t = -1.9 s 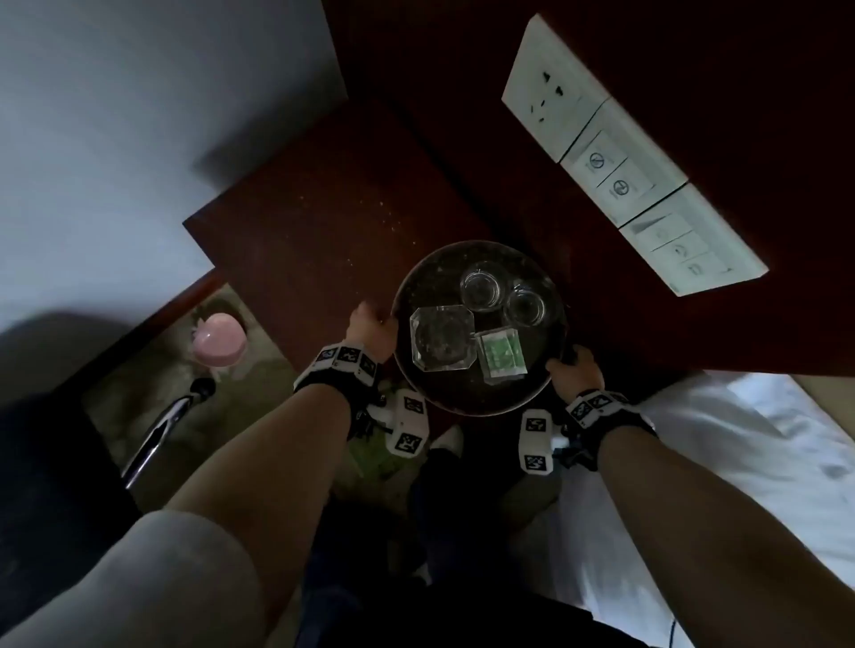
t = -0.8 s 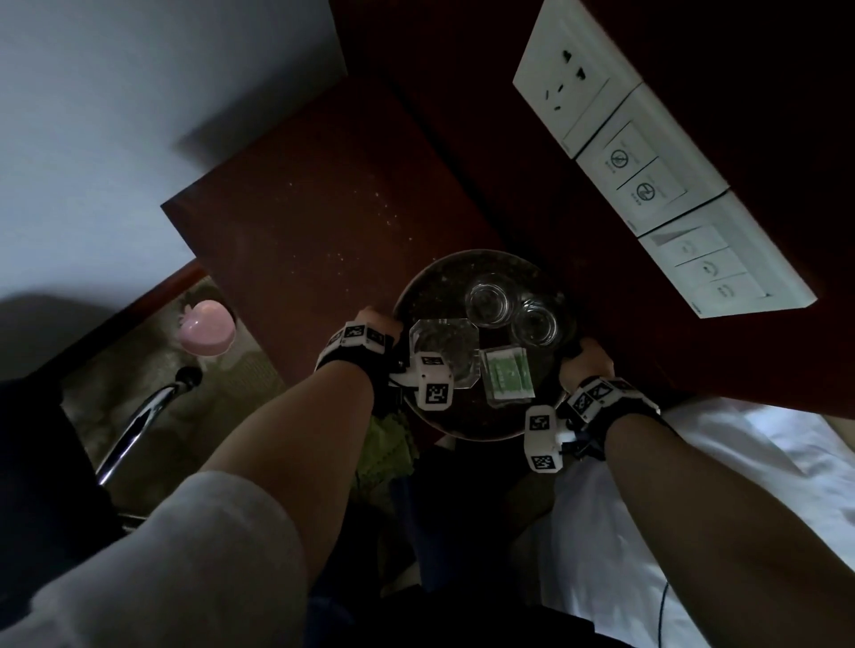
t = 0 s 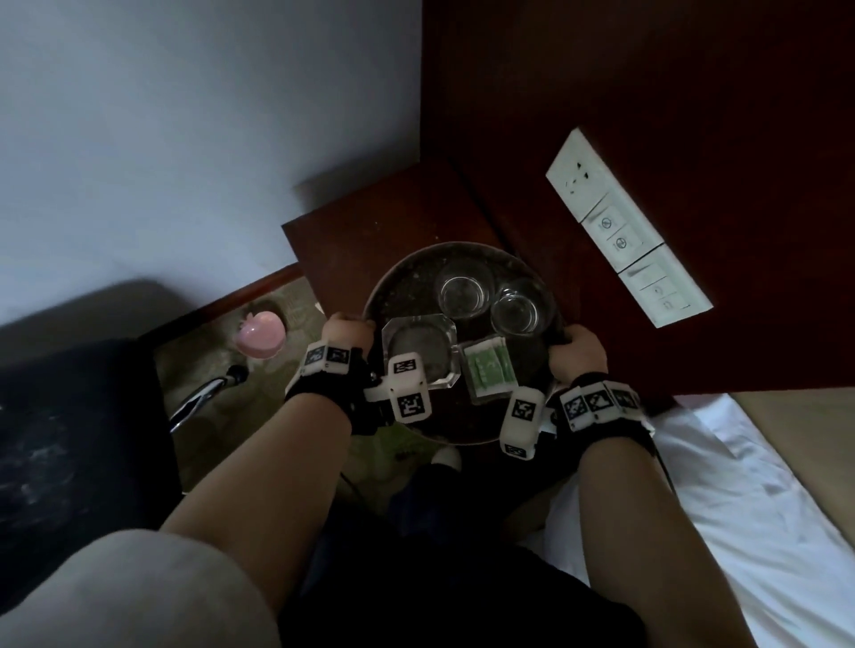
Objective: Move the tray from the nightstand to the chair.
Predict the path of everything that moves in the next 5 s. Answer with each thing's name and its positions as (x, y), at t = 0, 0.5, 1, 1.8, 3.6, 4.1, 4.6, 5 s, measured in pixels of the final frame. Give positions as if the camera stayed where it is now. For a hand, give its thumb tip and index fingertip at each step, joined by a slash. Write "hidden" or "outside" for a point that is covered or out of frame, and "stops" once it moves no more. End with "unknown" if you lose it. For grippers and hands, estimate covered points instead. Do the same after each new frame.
round tray with glassware: (462, 342) (336, 345) (141, 393) outside outside outside (6, 499) outside
left hand: (373, 329)/(362, 324) (203, 334)/(212, 332) outside outside outside outside outside outside
right hand: (555, 349)/(552, 339) (461, 334)/(461, 326) (276, 358)/(300, 331) (110, 365)/(134, 349) outside (40, 447)/(53, 443) (60, 449)/(77, 440) outside

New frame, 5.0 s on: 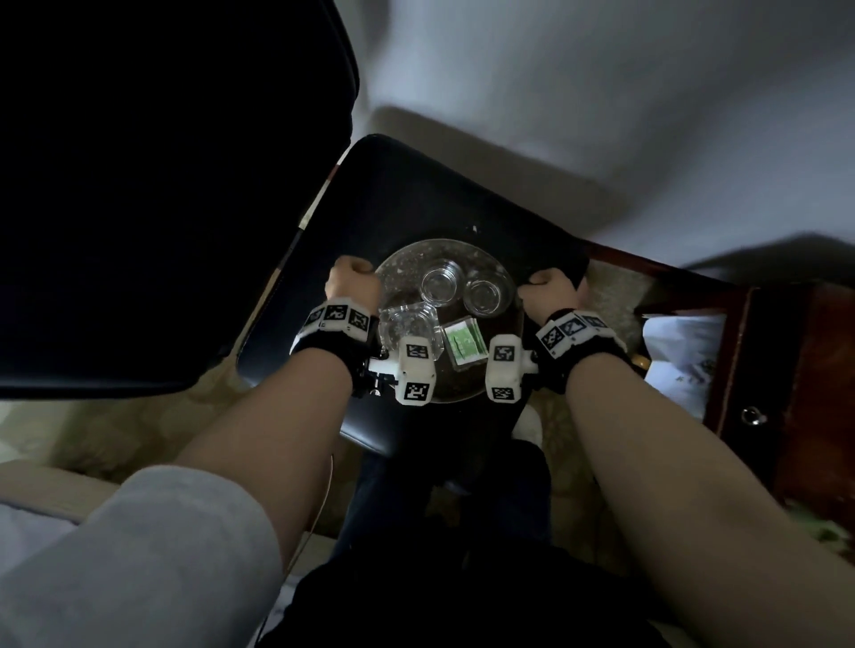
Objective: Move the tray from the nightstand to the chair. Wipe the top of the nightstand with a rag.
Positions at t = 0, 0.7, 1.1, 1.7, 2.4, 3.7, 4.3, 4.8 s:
green rag: (819, 528) (819, 528) (819, 528) (819, 528) (819, 528) (817, 564) (833, 569) (815, 518)
left hand: (371, 275)/(369, 265) (490, 318)/(469, 324) (613, 393)/(579, 373) outside outside (805, 558)/(831, 550) (818, 566)/(847, 555) (800, 520)/(826, 501)
right hand: (534, 290)/(540, 279) (596, 318)/(595, 293) (696, 437)/(695, 400) outside outside (793, 571)/(814, 562) (808, 574)/(817, 567) (797, 534)/(817, 518)

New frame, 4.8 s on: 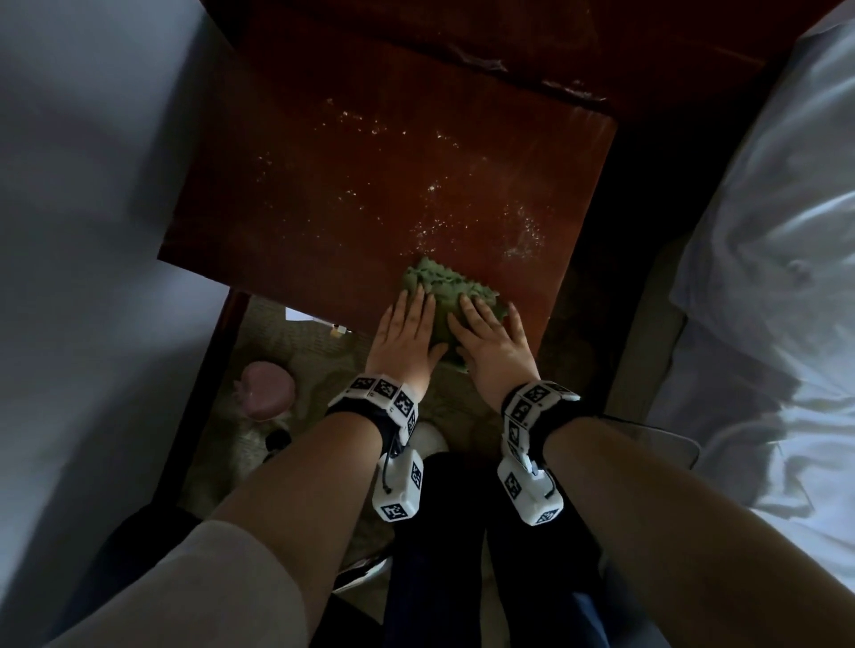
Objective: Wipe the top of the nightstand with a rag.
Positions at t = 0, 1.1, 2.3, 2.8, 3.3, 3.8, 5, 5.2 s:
green rag: (450, 306) (525, 278) (504, 250) (540, 240) (565, 175) (584, 129) (517, 119) (504, 151)
left hand: (445, 339)/(429, 292) (520, 307)/(512, 259) (503, 281)/(539, 265) (545, 271)/(580, 261) (577, 205)/(606, 188) (599, 153)/(626, 132) (537, 147)/(550, 116) (523, 178)/(540, 149)
right hand: (462, 343)/(449, 306) (528, 316)/(527, 286) (479, 335)/(523, 321) (480, 333)/(526, 316) (488, 298)/(537, 272) (499, 258)/(543, 228) (499, 256)/(545, 219) (501, 260)/(542, 220)

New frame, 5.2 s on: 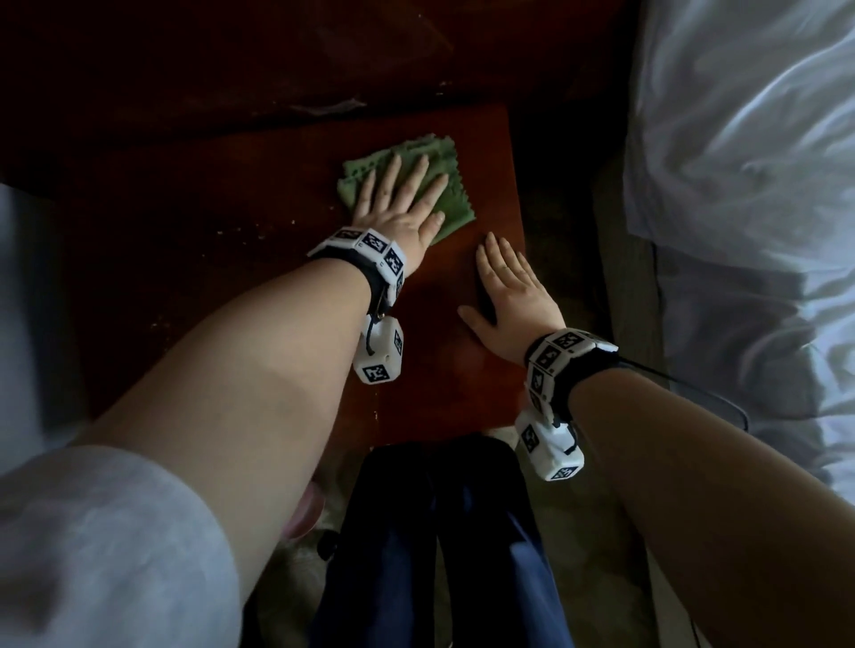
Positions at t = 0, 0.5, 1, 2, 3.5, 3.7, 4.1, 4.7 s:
green rag: (406, 191) (400, 283) (401, 374) (383, 338) (344, 149) (338, 150) (299, 155) (289, 188)
left hand: (440, 211)/(442, 170) (436, 307)/(440, 261) (426, 405)/(443, 360) (384, 376)/(410, 344) (375, 169)/(382, 126) (369, 164)/(374, 123) (333, 166)/(332, 125) (324, 204)/(323, 161)
right hand: (461, 305)/(481, 242) (494, 320)/(483, 272) (479, 325)/(479, 278) (419, 263)/(446, 212) (402, 203)/(421, 149) (401, 203)/(420, 148) (402, 203)/(421, 150) (388, 237)/(410, 182)

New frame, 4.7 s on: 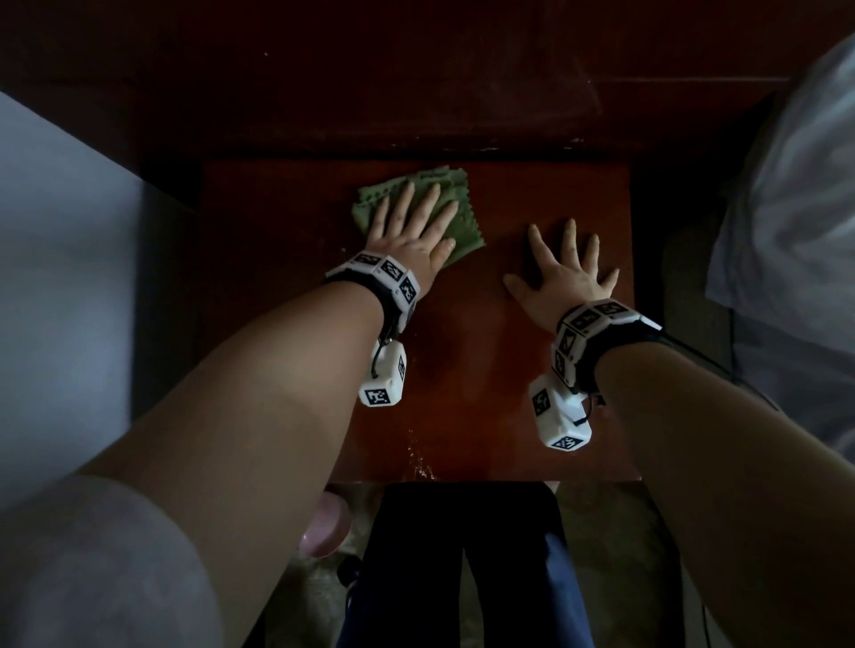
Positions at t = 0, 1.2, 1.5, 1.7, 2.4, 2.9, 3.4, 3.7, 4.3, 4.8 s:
green rag: (418, 218) (453, 411) (454, 435) (454, 439) (423, 433) (408, 350) (412, 277) (408, 238) (380, 188) (363, 192)
left hand: (450, 237)/(453, 197) (488, 436)/(490, 385) (485, 463)/(492, 413) (480, 471)/(493, 422) (436, 465)/(463, 427) (427, 380)/(450, 338) (437, 305)/(456, 264) (435, 264)/(451, 222) (409, 200)/(417, 161) (395, 200)/(388, 164)
right hand: (504, 276)/(530, 226) (515, 415)/(519, 356) (515, 422)/(518, 363) (510, 421)/(515, 362) (472, 369)/(484, 313) (473, 323)/(483, 270) (466, 277)/(481, 230) (464, 257)/(480, 211) (458, 236)/(479, 195) (454, 234)/(479, 193)

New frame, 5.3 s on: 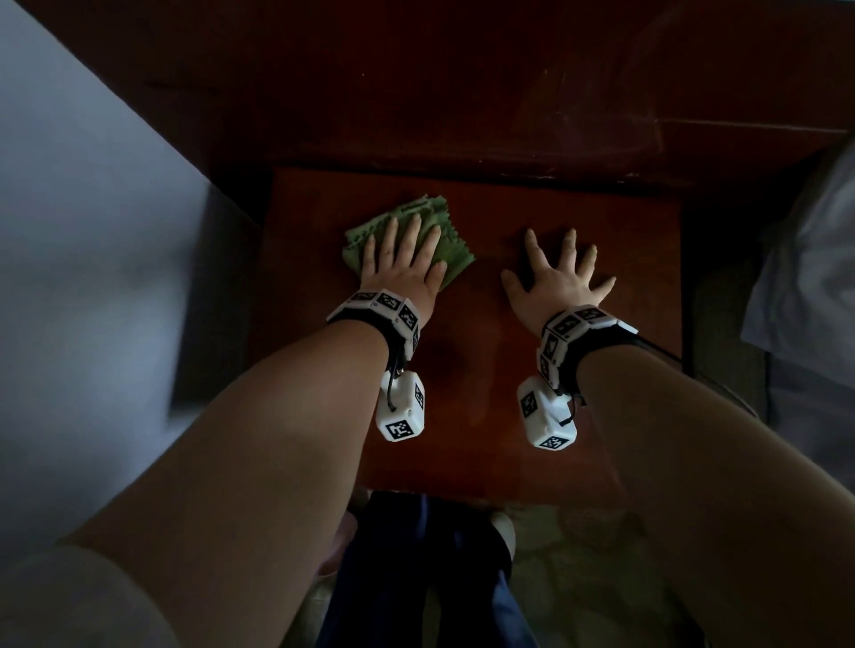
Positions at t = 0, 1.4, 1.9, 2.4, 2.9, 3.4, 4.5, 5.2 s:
green rag: (407, 246) (398, 432) (394, 444) (376, 451) (355, 407) (358, 324) (341, 195) (328, 206)
left hand: (440, 259)/(433, 223) (433, 466)/(436, 408) (413, 481)/(435, 434) (385, 489)/(413, 447) (366, 444)/(394, 405) (366, 356)/(396, 320) (363, 215)/(377, 180) (357, 222)/(357, 183)
right hand: (503, 271)/(530, 230) (488, 382)/(498, 332) (487, 385)/(493, 341) (467, 376)/(478, 335) (437, 341)/(450, 301) (427, 293)/(444, 257) (428, 240)/(437, 208) (428, 237)/(438, 208)

